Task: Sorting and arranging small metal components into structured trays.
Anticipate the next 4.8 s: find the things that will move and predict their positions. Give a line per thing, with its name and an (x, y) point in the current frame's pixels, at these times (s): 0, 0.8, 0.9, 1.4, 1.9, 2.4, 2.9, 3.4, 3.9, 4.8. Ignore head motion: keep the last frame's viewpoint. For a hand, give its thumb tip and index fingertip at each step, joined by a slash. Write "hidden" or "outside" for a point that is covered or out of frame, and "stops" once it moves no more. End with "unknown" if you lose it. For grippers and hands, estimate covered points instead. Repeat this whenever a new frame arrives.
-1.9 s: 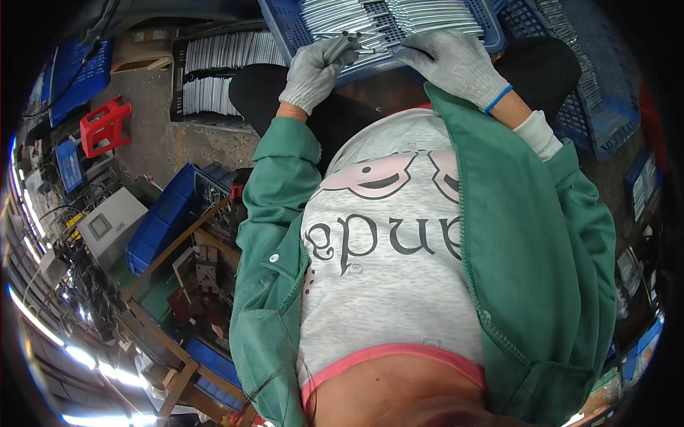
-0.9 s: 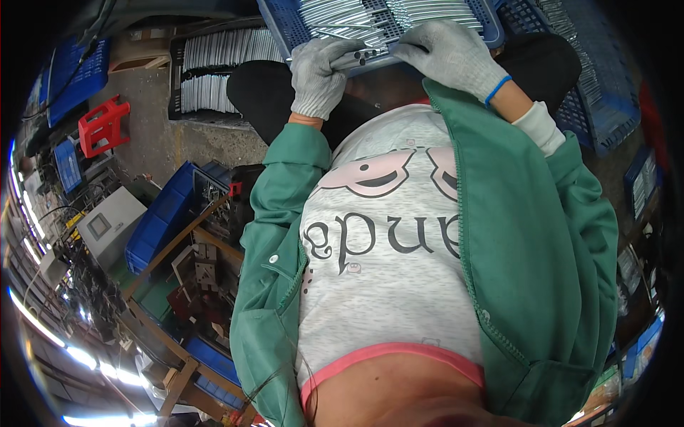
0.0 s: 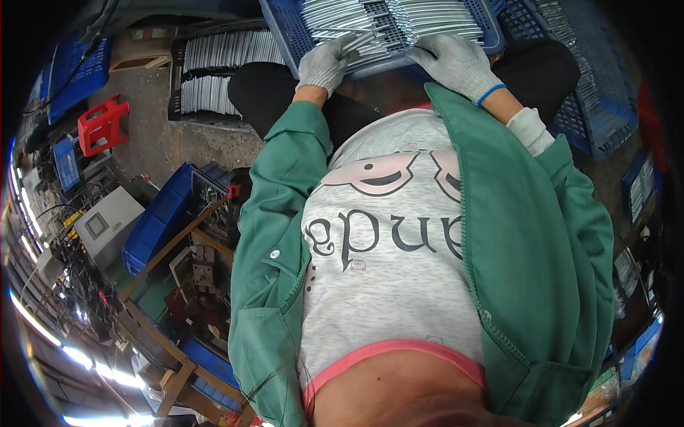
bunch of silver metal tubes: (348, 46) (344, 54) (346, 55) (343, 63) (342, 54) (347, 44) (347, 53) (346, 64) (344, 69) (352, 49)
small blue hand tool: (408, 52) (402, 51) (400, 59) (394, 55) (390, 49) (404, 49) (395, 58) (388, 63) (386, 55) (407, 47)
left hand: (343, 58)/(345, 45) (353, 64)/(363, 55) (352, 63)/(361, 51) (354, 61)/(359, 51) (354, 54)/(356, 45) (352, 54)/(350, 48) (357, 62)/(362, 49) (361, 60)/(364, 53) (357, 66)/(366, 52) (358, 54)/(358, 43)
right hand: (413, 51)/(422, 51) (404, 54)/(411, 48) (407, 61)/(417, 55) (400, 59)/(411, 57) (394, 54)/(404, 52) (411, 49)/(420, 48) (402, 62)/(409, 55) (398, 64)/(405, 60) (390, 58)/(399, 56) (407, 50)/(420, 47)

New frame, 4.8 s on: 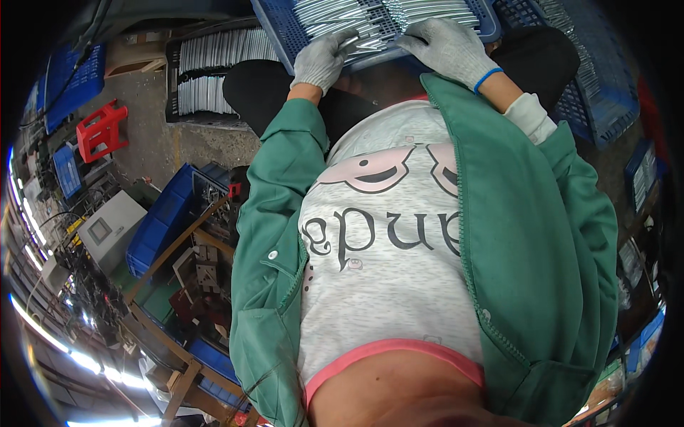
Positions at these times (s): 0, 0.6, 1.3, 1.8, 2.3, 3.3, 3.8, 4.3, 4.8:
bunch of silver metal tubes: (344, 44) (340, 51) (337, 54) (338, 56) (340, 40) (334, 58) (333, 58) (334, 56) hidden
small blue hand tool: (399, 38) (390, 43) (389, 50) (386, 50) (387, 48) (389, 45) (385, 54) (383, 45) (420, 52)
left hand: (350, 48)/(350, 38) (346, 56)/(352, 47) (340, 54)/(352, 41) (344, 55)/(354, 43) (350, 43)/(348, 34) (356, 58)/(358, 50) (354, 55)/(356, 45) (355, 56)/(354, 48) (360, 47)/(353, 28)
right hand: (399, 42)/(412, 38) (391, 47)/(403, 37) (394, 50)/(404, 42) (389, 56)/(398, 48) unknown

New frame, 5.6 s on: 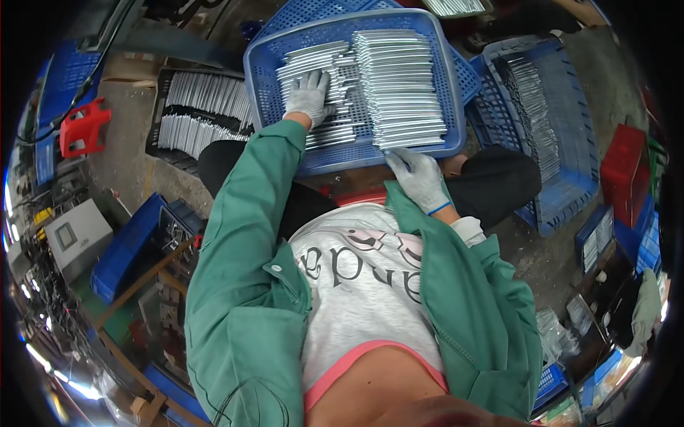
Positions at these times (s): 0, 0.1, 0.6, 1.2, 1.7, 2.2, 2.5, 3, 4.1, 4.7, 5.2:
bunch of silver metal tubes: hidden hidden hidden (411, 97) (387, 103) (320, 131) (316, 157) (315, 165) (312, 186) (316, 155) (317, 140)
small blue hand tool: (387, 153) (390, 152) (407, 147) (405, 151) (394, 159) (382, 168) (383, 169) (375, 182) (368, 186) (376, 162) (376, 165)
left hand: (329, 101)/(327, 73) (345, 90)/(342, 62) (410, 59)/(403, 35) (412, 107)/(412, 92) (402, 101)/(407, 97) (333, 147)/(333, 140) (314, 169)/(319, 155) (309, 177)/(314, 162) (319, 185)/(321, 174) (312, 161)/(319, 145) (312, 152)/(314, 136)
right hand: (390, 158)/(393, 153) (393, 158)/(395, 151) (407, 156)/(407, 147) (407, 159)/(408, 149) (364, 173)/(372, 167) (384, 176)/(394, 168) (387, 180)/(397, 165) (383, 190)/(389, 175) (372, 187)/(380, 180) (374, 171)/(385, 161) (375, 171)/(386, 162)

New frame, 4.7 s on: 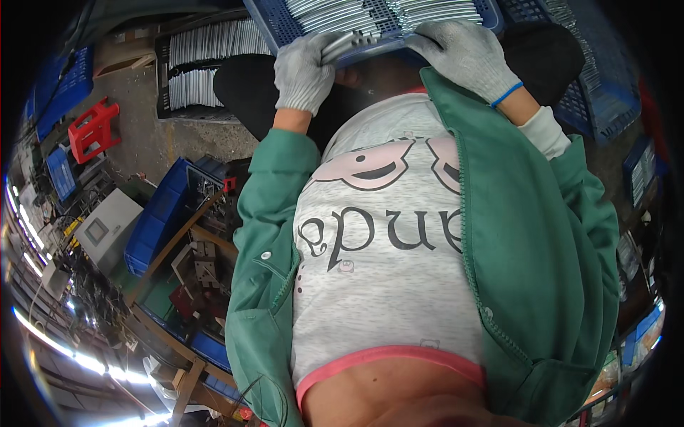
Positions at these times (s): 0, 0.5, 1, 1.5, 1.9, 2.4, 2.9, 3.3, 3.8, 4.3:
bunch of silver metal tubes: (337, 48) (335, 40) (334, 54) (339, 65) (336, 69) (332, 55) (331, 46) (335, 56) (341, 61) (338, 63)
small blue hand tool: (408, 37) (409, 42) (399, 48) (396, 46) (394, 49) (402, 41) (401, 44) (395, 48) (396, 54) (391, 56)
left hand: (334, 56)/(338, 37) (333, 53)/(332, 37) (335, 68)/(336, 49) (346, 65)/(346, 48) (334, 66)/(346, 50) (330, 60)/(334, 43) (330, 56)/(332, 41) (340, 60)/(339, 52) (348, 69)/(345, 49) (344, 69)/(342, 51)
right hand: (408, 45)/(418, 38) (410, 46)/(420, 40) (402, 62)/(409, 54) (406, 49)/(411, 45) (406, 54)/(410, 49) (405, 48)/(408, 43) (405, 49)/(406, 41) (401, 51)/(404, 43) (406, 54)/(408, 45) (399, 62)/(401, 57)

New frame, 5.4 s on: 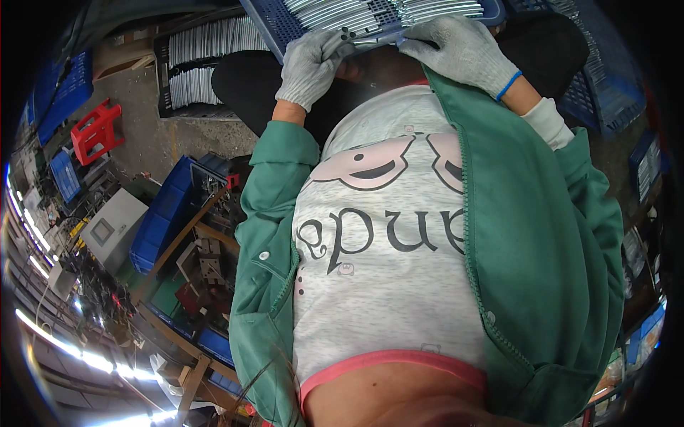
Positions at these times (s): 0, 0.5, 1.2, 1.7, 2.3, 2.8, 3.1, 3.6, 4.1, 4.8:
left hand: (341, 52)/(343, 38) (348, 58)/(351, 44) (350, 59)/(351, 44) (335, 47)/(336, 34) (346, 52)/(348, 39) (352, 53)/(353, 40) (353, 55)/(352, 43) (349, 48)/(349, 35) (341, 42)/(342, 30) (355, 57)/(363, 43)

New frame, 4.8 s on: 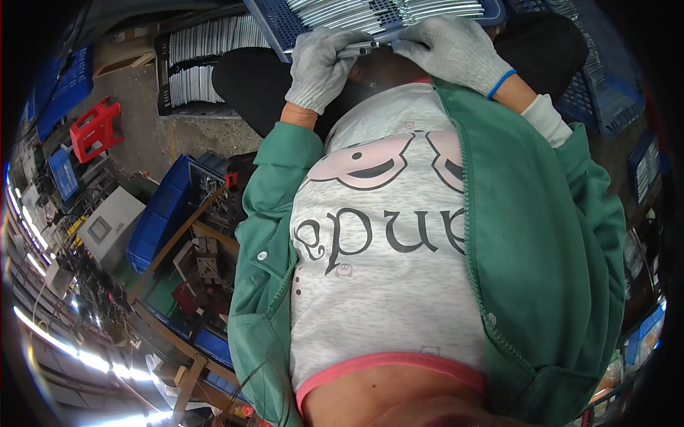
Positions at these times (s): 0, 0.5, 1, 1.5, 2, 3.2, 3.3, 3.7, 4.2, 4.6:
bunch of silver metal tubes: (345, 50) (346, 57) (346, 54) (337, 40) (343, 42) (341, 44) (336, 39) (336, 39) (339, 47) (338, 48)
left hand: (355, 54)/(364, 40) (351, 57)/(363, 39) (347, 50)/(359, 33) (341, 42)/(342, 30) (353, 49)/(358, 38) (347, 45)/(352, 33) (342, 43)/(346, 31) (345, 42)/(347, 36) (359, 48)/(360, 44) (362, 49)/(362, 42)

